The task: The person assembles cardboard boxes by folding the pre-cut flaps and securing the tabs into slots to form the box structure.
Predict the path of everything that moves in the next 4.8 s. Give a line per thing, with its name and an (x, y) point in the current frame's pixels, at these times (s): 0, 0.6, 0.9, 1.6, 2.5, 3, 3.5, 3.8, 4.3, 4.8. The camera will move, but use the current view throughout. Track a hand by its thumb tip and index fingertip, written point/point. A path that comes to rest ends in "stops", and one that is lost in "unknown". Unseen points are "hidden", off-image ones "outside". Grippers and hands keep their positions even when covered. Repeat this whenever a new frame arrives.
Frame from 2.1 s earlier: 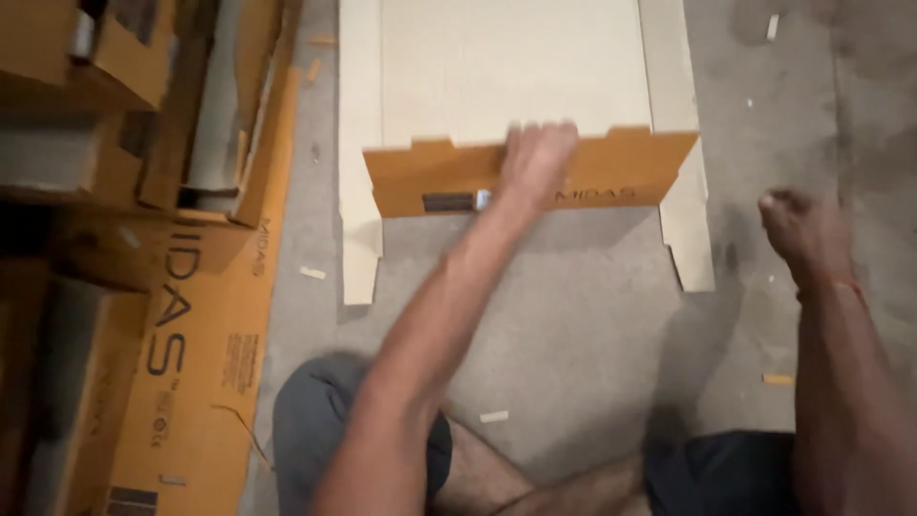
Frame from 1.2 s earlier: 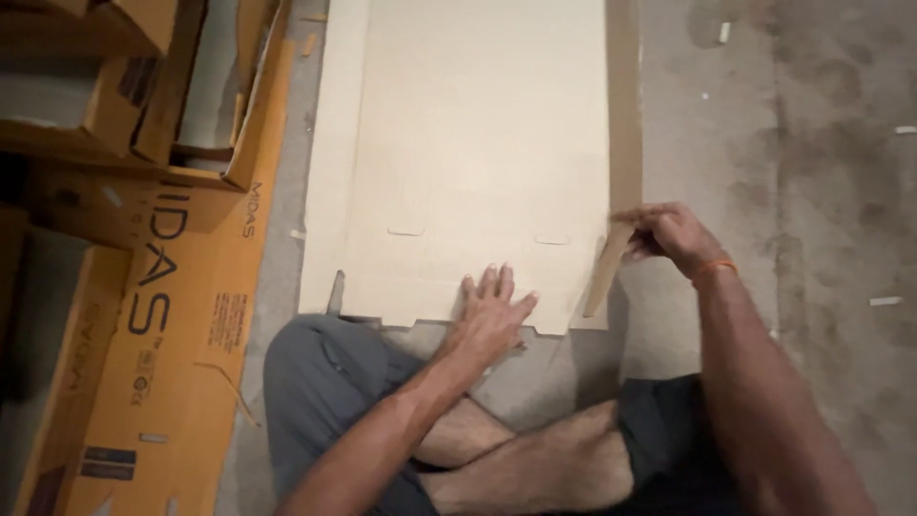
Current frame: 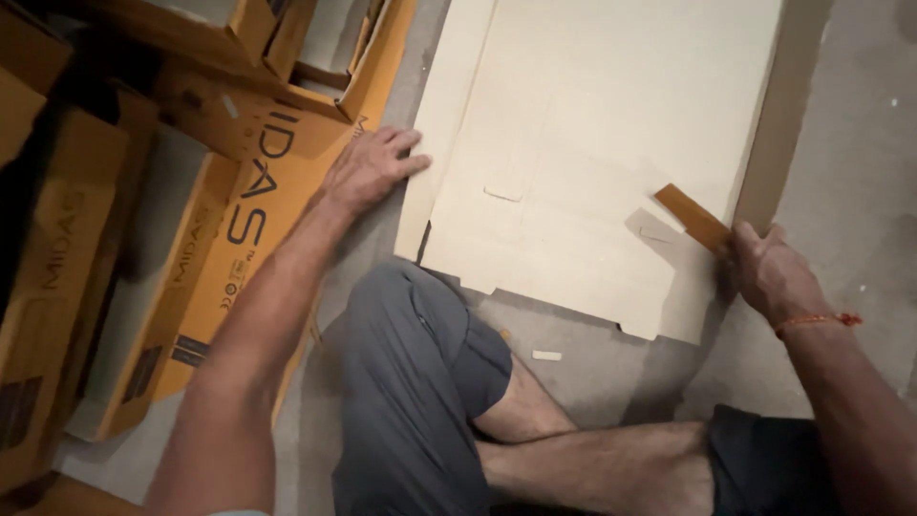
orange and cream cardboard box blank: (609, 100) (611, 104) (613, 101) (624, 106) (641, 104) (643, 93) (647, 96) (654, 78) (646, 72) (662, 89)
left hand: (406, 170)/(427, 164) (431, 181)/(436, 165) (438, 175)/(433, 161) (477, 173)/(483, 171) (533, 245)/(484, 193) (537, 196)/(496, 181) (559, 176)/(547, 161) (603, 243)/(608, 229) (588, 254)/(593, 249) (581, 265)/(588, 255)
right hand: (727, 249)/(740, 244) (722, 256)/(730, 246) (721, 256)/(732, 247) (724, 258)/(721, 244) (700, 270)/(703, 267) (691, 237)/(716, 238) (660, 250)/(661, 238) (656, 256)/(657, 244) (666, 250)/(652, 250) (646, 283)/(649, 276)

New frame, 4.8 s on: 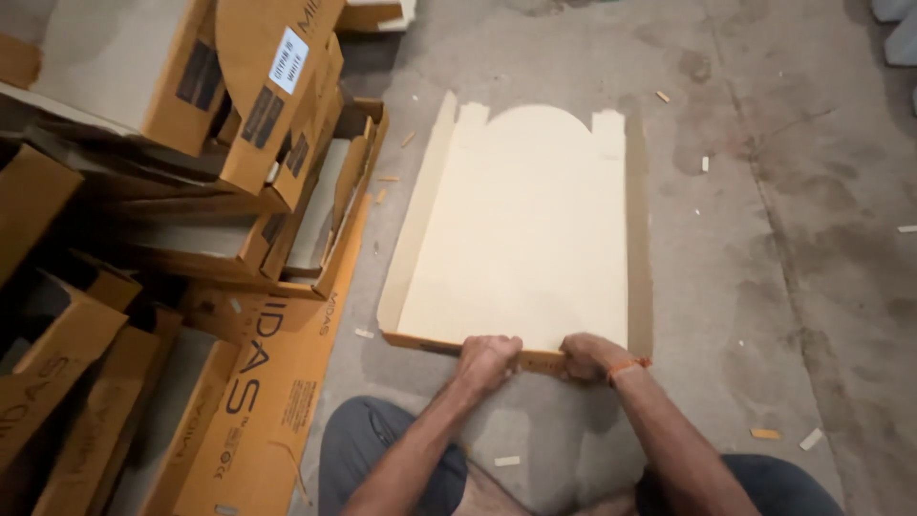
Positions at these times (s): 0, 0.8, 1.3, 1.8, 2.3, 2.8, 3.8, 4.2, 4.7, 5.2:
orange and cream cardboard box blank: (523, 236) (519, 240) (521, 237) (517, 237) (518, 237) (614, 257) (531, 241) (537, 261) (528, 243) (517, 263)
left hand: (506, 363)/(508, 353) (460, 368)/(460, 353) (460, 363)/(453, 358) (472, 369)/(460, 354) (441, 354)/(431, 320) (687, 409)/(694, 403) (552, 334)/(563, 325) (404, 303)/(416, 290) (408, 304)/(419, 302) (398, 314)/(408, 303)
right hand: (564, 370)/(567, 365) (576, 365)/(584, 368) (582, 365)/(586, 368) (587, 369)/(587, 362) (582, 361)/(585, 350) (804, 313)/(855, 332) (631, 301)/(655, 297) (662, 327)/(665, 317) (669, 336)/(658, 324) (653, 354)/(651, 340)

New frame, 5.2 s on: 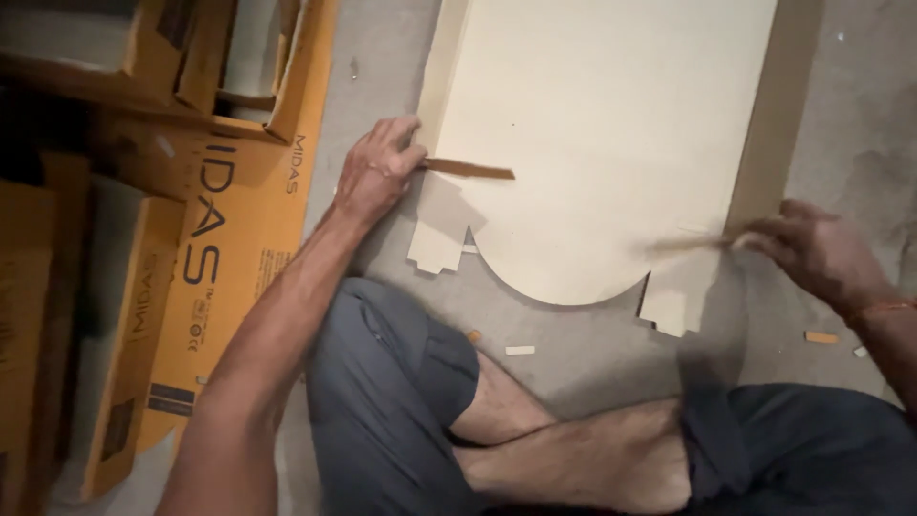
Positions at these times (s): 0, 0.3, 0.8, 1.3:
left hand: (406, 169)/(421, 154) (435, 175)/(444, 169) (445, 189)/(451, 182) (475, 218)/(447, 183)
right hand: (752, 247)/(751, 227) (754, 224)/(756, 220) (753, 248)/(755, 240) (689, 338)/(713, 254)

